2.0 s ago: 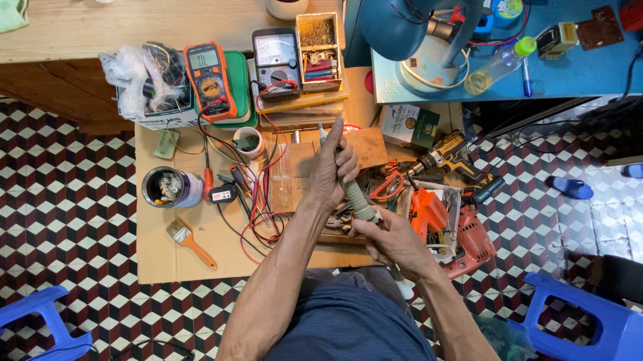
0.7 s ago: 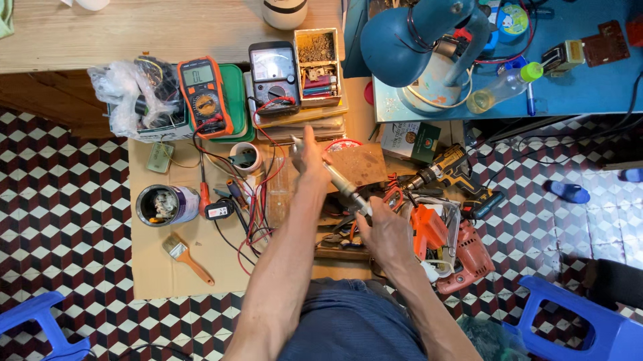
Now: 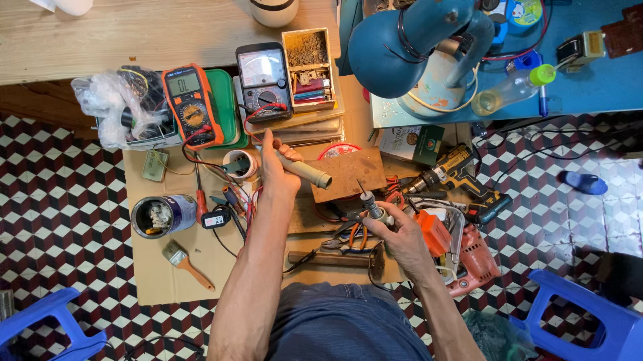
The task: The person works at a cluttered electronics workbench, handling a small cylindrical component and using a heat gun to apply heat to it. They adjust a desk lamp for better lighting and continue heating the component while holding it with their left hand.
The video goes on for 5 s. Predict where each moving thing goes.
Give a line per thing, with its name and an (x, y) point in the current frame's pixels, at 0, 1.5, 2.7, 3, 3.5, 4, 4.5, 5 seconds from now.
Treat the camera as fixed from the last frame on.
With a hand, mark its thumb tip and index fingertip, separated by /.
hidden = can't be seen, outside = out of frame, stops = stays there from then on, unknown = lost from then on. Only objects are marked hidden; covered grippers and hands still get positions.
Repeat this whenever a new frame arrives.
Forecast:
beige desoldering pump barrel: (298, 167) (342, 166) (326, 173) (327, 176) (326, 180) (326, 187) (302, 190) (303, 196)
desoldering pump plunger with white knob: (385, 220) (411, 234) (408, 242) (405, 242) (403, 243) (402, 244) (383, 240) (375, 244)
left hand: (265, 130)/(276, 143) (349, 157)/(341, 151) (323, 169)/(316, 165) (326, 174)/(319, 169) (325, 178)/(319, 172) (330, 181)/(320, 177) (273, 172)/(280, 172) (276, 172)/(287, 176)
right hand: (367, 221)/(366, 211) (405, 224)/(403, 211) (401, 232)/(397, 223) (399, 232)/(395, 221) (396, 232)/(393, 219) (395, 233)/(392, 222) (372, 245)/(377, 231) (358, 250)/(363, 233)

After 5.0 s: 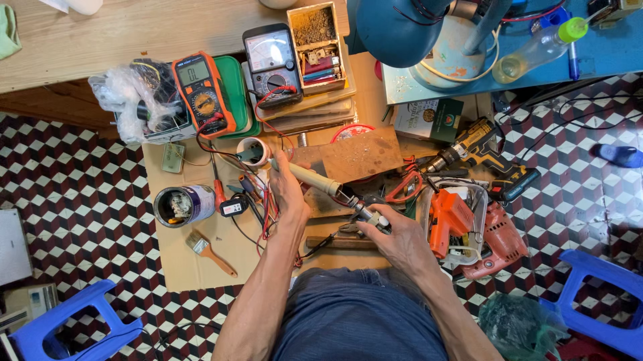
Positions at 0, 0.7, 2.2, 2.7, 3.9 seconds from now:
beige desoldering pump barrel: (305, 175) (328, 186) (297, 184) (294, 174) (297, 161)
desoldering pump plunger with white knob: (379, 221) (380, 222) (342, 227) (315, 228) (328, 215)
left hand: (277, 153)/(289, 157) (308, 157)/(313, 163) (284, 161)/(294, 164) (294, 167)/(279, 163) (346, 148)/(342, 144)
right hand: (361, 227)/(367, 210) (352, 222)/(367, 194) (313, 216)/(312, 220) (375, 162)/(377, 157) (364, 144)/(368, 140)

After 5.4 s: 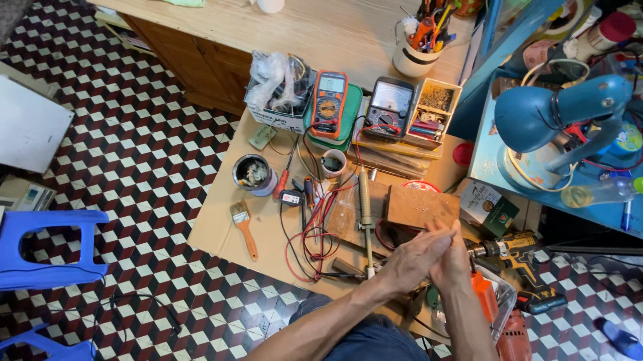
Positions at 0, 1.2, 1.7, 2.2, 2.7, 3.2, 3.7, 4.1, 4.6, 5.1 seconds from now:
left hand: (440, 243)/(451, 230) (406, 229)/(408, 225) (439, 254)/(438, 247) (483, 311)/(478, 284) (543, 307)/(546, 288) (582, 304)/(574, 290) outside outside outside outside
right hand: (461, 223)/(436, 218) (452, 276)/(436, 272) (502, 288)/(476, 284) (591, 324)/(564, 318) (581, 321)/(555, 315) outside/(630, 312) outside outside outside outside

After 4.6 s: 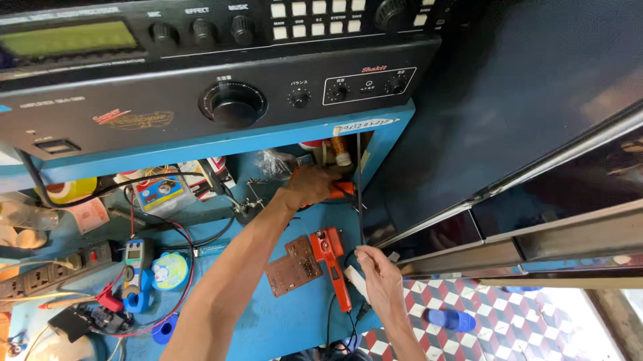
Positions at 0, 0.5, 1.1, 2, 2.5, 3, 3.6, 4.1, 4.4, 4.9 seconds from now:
small round cup of screws: hidden hidden hidden (222, 266) outside outside outside outside outside outside
left hand: (328, 188)/(341, 177) (334, 187)/(330, 186) (344, 190)/(332, 181) (235, 283)/(203, 266) outside outside outside outside outside outside
right hand: (363, 254)/(359, 249) (358, 249)/(355, 245) (346, 270)/(349, 252) (310, 296)/(304, 289) outside outside outside outside outside outside

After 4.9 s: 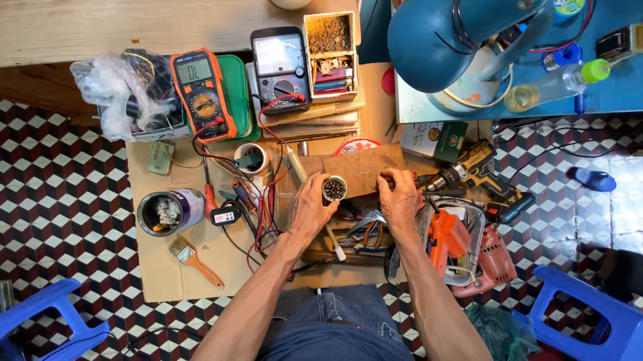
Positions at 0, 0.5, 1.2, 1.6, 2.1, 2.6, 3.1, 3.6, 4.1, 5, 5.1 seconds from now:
small round cup of screws: (335, 189) (337, 187) (338, 189) (337, 189) (336, 191) (336, 191) (337, 189) (337, 187) (331, 184) (335, 169) (335, 169)
right hand: (380, 178)/(384, 174) (366, 174)/(372, 171) (348, 184)/(352, 183) (346, 181)/(346, 177) (358, 181)/(360, 172) (361, 184)/(360, 171) (358, 187)/(357, 176) (361, 187)/(358, 173) (356, 191)/(352, 173) (368, 192)/(366, 175) (370, 193)/(369, 176)

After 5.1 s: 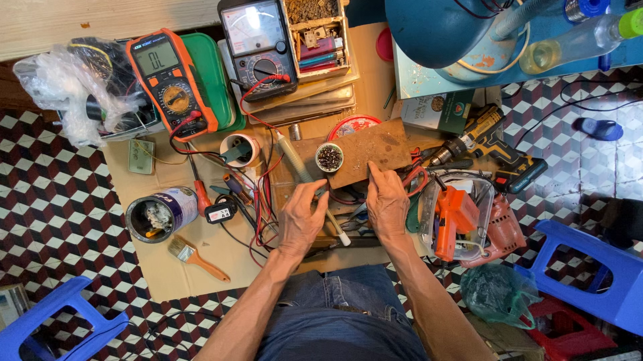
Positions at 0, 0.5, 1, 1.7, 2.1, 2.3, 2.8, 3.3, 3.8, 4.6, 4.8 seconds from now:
small round cup of screws: (330, 157) (330, 157) (330, 157) (330, 157) (330, 157) (330, 157) (333, 163) (339, 168) stops
left hand: (325, 196)/(321, 181) (345, 198)/(340, 174) (351, 195)/(352, 169) (331, 204)/(327, 179) (325, 200)/(320, 176) (325, 197)/(318, 172) (341, 181)/(327, 145) (341, 185)/(333, 152) stops
right hand: (370, 181)/(368, 163) (366, 180)/(362, 162) (364, 177)/(366, 168) (359, 175)/(366, 167) (359, 175)/(364, 169) (361, 172)/(365, 166) (364, 172)/(369, 169) (347, 161)/(350, 161) (349, 161)/(352, 161) (364, 174)/(369, 171) (362, 174)/(365, 171)

